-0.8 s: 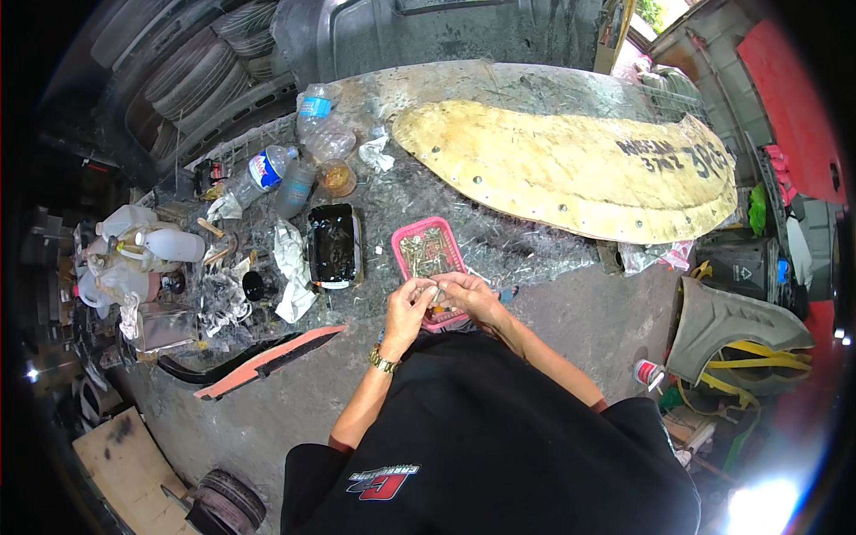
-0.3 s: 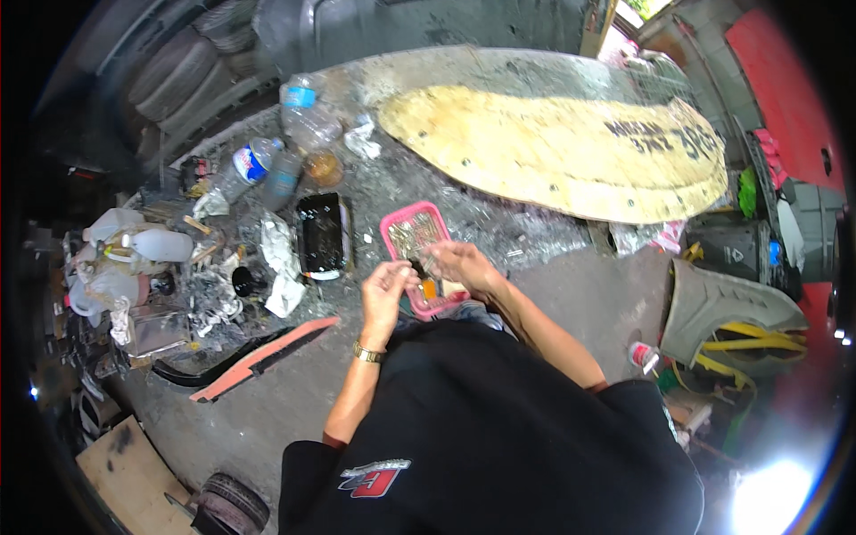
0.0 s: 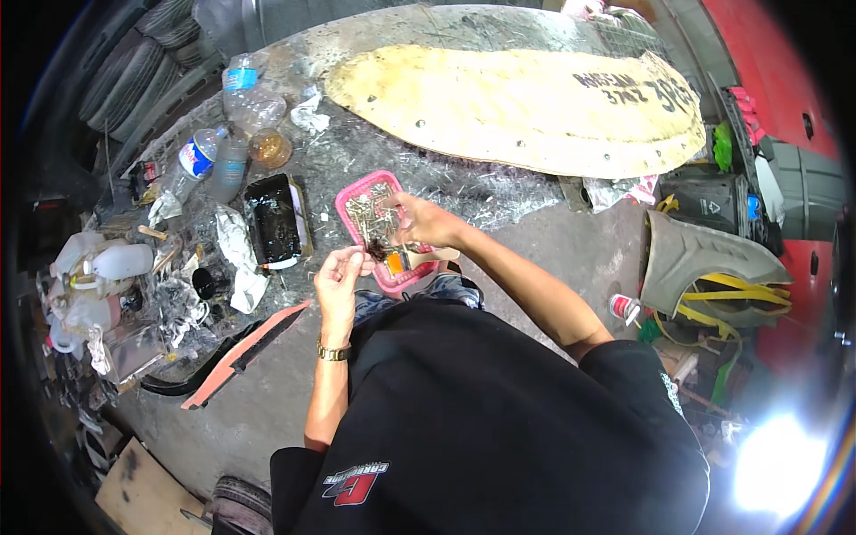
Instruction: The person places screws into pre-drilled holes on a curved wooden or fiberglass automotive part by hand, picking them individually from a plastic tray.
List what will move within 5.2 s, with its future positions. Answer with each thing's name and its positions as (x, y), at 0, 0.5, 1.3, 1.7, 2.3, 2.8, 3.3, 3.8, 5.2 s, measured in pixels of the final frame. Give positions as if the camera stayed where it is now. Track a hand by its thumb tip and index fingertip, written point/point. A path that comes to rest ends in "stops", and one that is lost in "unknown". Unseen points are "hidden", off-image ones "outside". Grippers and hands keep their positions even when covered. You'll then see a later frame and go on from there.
small metal screw: (362, 253) (364, 249) (354, 244) (351, 250) (372, 261) (430, 250) (555, 281) (641, 289) (709, 189)
small metal washer: hidden hidden hidden hidden (391, 238) (434, 239) (559, 265) (635, 297) (710, 189)
left hand: (359, 255)/(362, 249) (360, 252)/(362, 247) (350, 247)/(353, 242) (347, 252)/(349, 246) (367, 263)/(370, 258) (443, 275)/(443, 262) (555, 293)/(552, 271) (639, 293)/(638, 289) (709, 193)/(706, 190)
right hand: (393, 239)/(387, 206) (387, 237)/(384, 222) (389, 226)/(379, 204) (389, 229)/(377, 217) (398, 242)/(396, 234) (445, 236)/(434, 233) (564, 266)/(556, 263) (638, 301)/(634, 298) (712, 189)/(710, 189)

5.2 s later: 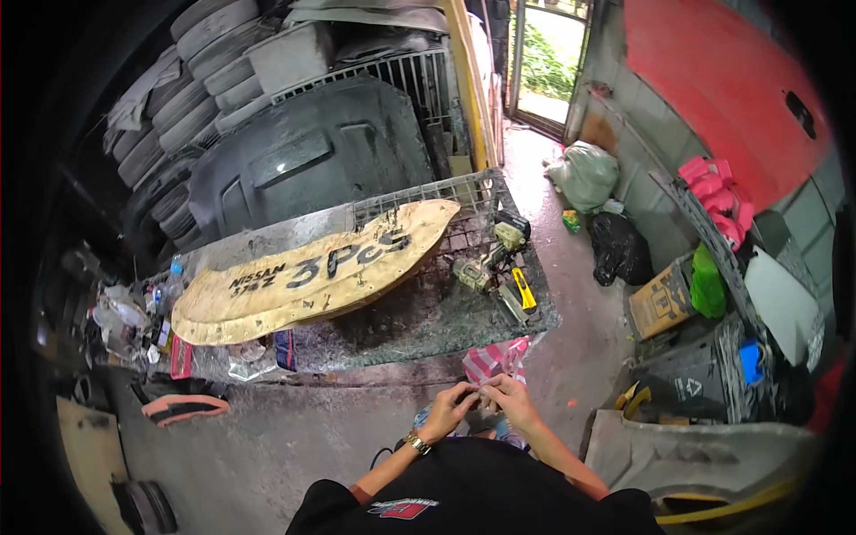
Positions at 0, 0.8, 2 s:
small metal screw: (479, 389) (499, 330) hidden
small metal washer: (483, 389) (502, 330) hidden
left hand: (474, 397)/(475, 392) (494, 336)/(495, 329) (426, 267)/(428, 265)
right hand: (483, 390)/(481, 390) (505, 325)/(503, 329) (514, 308)/(510, 311)

